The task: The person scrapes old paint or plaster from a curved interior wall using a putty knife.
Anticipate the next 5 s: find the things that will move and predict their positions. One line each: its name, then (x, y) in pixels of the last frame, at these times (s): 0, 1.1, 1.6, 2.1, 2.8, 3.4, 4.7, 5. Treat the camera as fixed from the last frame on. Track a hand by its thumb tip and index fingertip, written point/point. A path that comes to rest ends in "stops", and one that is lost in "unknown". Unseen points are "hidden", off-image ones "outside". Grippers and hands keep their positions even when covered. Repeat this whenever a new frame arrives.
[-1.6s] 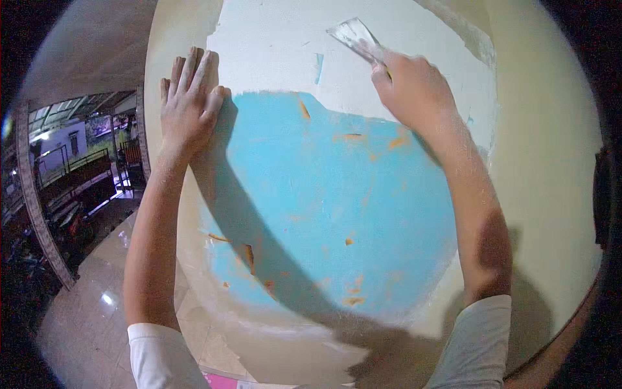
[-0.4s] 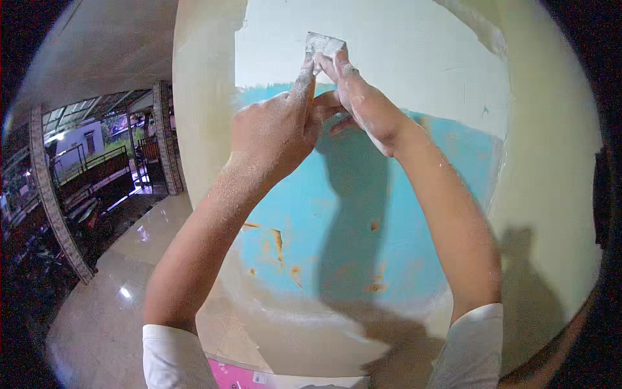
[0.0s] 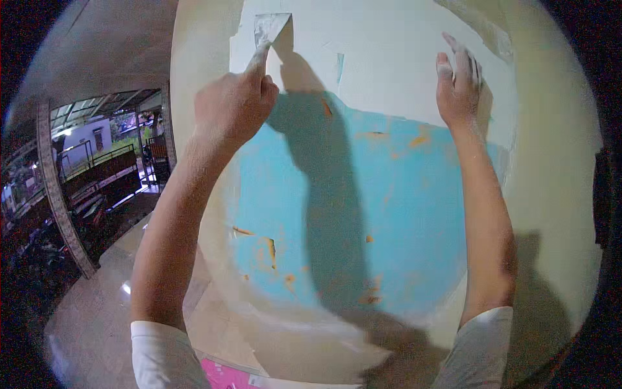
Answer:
metal putty knife with yellow handle: (266, 41) (273, 18) (271, 10) (268, 34) (303, 33) (325, 35) (466, 107) (477, 109)
left hand: (262, 80)/(261, 43) (280, 42)/(272, 17) (275, 42)/(268, 15) (270, 70)/(263, 38) (300, 70)/(290, 42) (332, 72)/(314, 61) (448, 193)/(456, 122) (425, 168)/(439, 114)
right hand: (429, 53)/(432, 32) (418, 71)/(425, 42) (419, 74)/(424, 43) (419, 77)/(426, 47) (417, 84)/(422, 53) (424, 98)/(429, 66) (463, 149)/(454, 121) (480, 142)/(474, 119)

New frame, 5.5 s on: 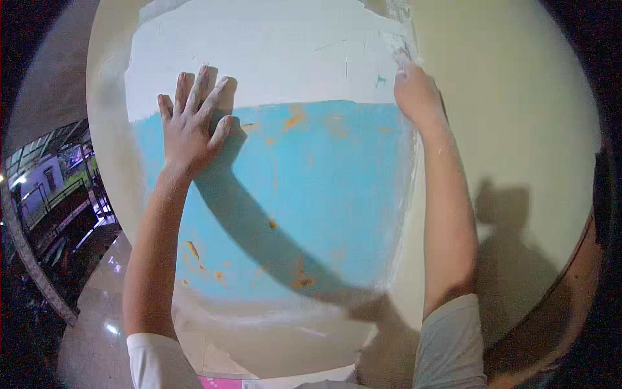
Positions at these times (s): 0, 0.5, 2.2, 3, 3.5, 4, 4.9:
metal putty knife with yellow handle: (400, 54) (364, 71) (321, 4) (297, 55) (269, 64) (270, 81) (266, 48)
right hand: (402, 73)/(404, 71) (371, 98)/(370, 73) (325, 11)/(336, 15) (303, 86)/(305, 54) (273, 94)/(275, 61) (282, 114)/(277, 80) (274, 71)/(273, 44)

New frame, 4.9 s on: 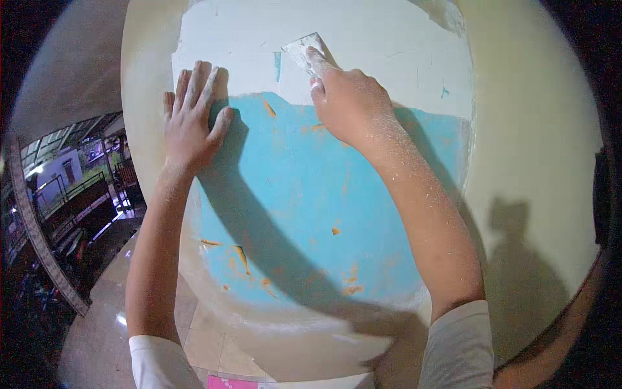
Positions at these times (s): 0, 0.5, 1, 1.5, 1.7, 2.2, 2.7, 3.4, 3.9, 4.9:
metal putty knife with yellow handle: (313, 60) (318, 11) (370, 19) (354, 20) (351, 4) (340, 12) (328, 21) (390, 21) (370, 12) (338, 15)
left hand: (227, 108)/(217, 68) (232, 107)/(218, 68) (230, 107)/(216, 69) (226, 106)/(212, 70) (230, 105)/(219, 67) (203, 105)/(190, 70) (197, 115)/(181, 80) (287, 102)/(282, 59) (294, 77)/(289, 39) (259, 70)/(251, 35)
right hand: (321, 85)/(319, 55) (319, 20)/(334, 23) (371, 34)/(381, 30) (357, 33)/(365, 34) (356, 16)/(369, 22) (316, 11)/(327, 19) (335, 35)/(345, 38) (390, 36)/(400, 39) (372, 32)/(380, 33) (347, 31)/(359, 32)

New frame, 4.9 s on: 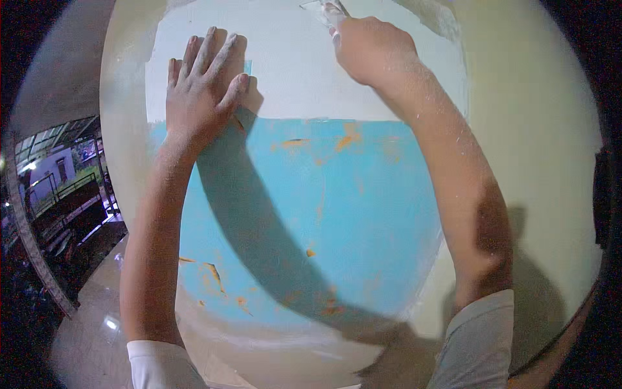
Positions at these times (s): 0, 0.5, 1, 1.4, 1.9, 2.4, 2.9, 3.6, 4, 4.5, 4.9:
metal putty knife with yellow handle: (331, 16) (338, 5) (403, 79) (395, 18) (445, 58) (451, 68) (422, 72) (405, 49) (434, 121) (446, 126) (445, 84)
left hand: (242, 76)/(234, 36) (238, 77)/(232, 38) (234, 86)/(233, 48) (255, 102)/(254, 64) (260, 107)/(258, 66) (265, 122)/(264, 79) (283, 113)/(285, 69) (276, 80)/(277, 41) unknown
right hand: (341, 33)/(354, 35) (358, 30)/(352, 26) (407, 101)/(406, 72) (405, 53)/(400, 43) (447, 77)/(448, 76) (450, 79)/(452, 82) (423, 83)/(426, 73) (410, 70)/(411, 62) (433, 141)/(439, 115) (442, 140)/(451, 116) (437, 92)/(445, 77)

